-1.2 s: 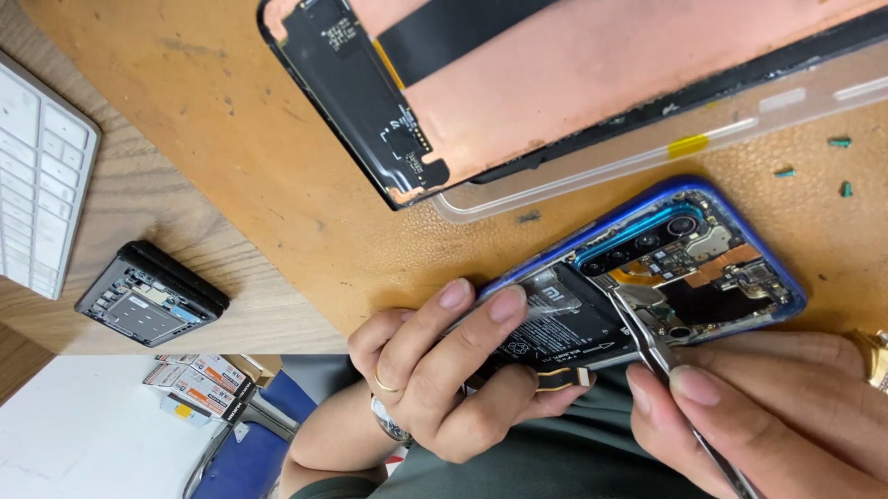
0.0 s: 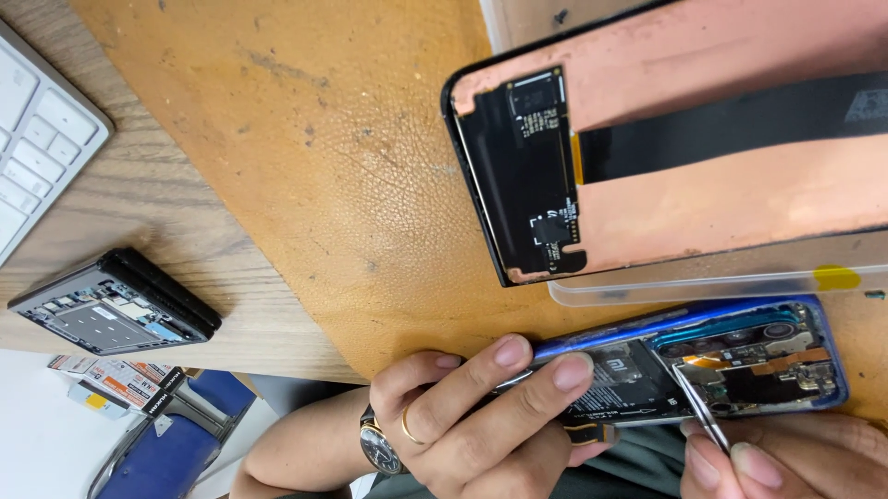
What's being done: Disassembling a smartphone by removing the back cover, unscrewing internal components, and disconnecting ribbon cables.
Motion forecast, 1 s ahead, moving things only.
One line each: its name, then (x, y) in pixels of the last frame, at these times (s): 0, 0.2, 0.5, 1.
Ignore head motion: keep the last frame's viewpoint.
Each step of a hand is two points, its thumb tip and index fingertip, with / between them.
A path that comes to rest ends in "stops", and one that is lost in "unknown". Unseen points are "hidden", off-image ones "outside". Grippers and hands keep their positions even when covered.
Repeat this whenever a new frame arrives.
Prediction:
metal tweezers: (716, 432) (704, 451) outside hidden
left hand: (590, 454)/(554, 427) (599, 466)/(550, 441) outside outside
right hand: (707, 479)/(695, 444) (696, 480)/(734, 472) unknown

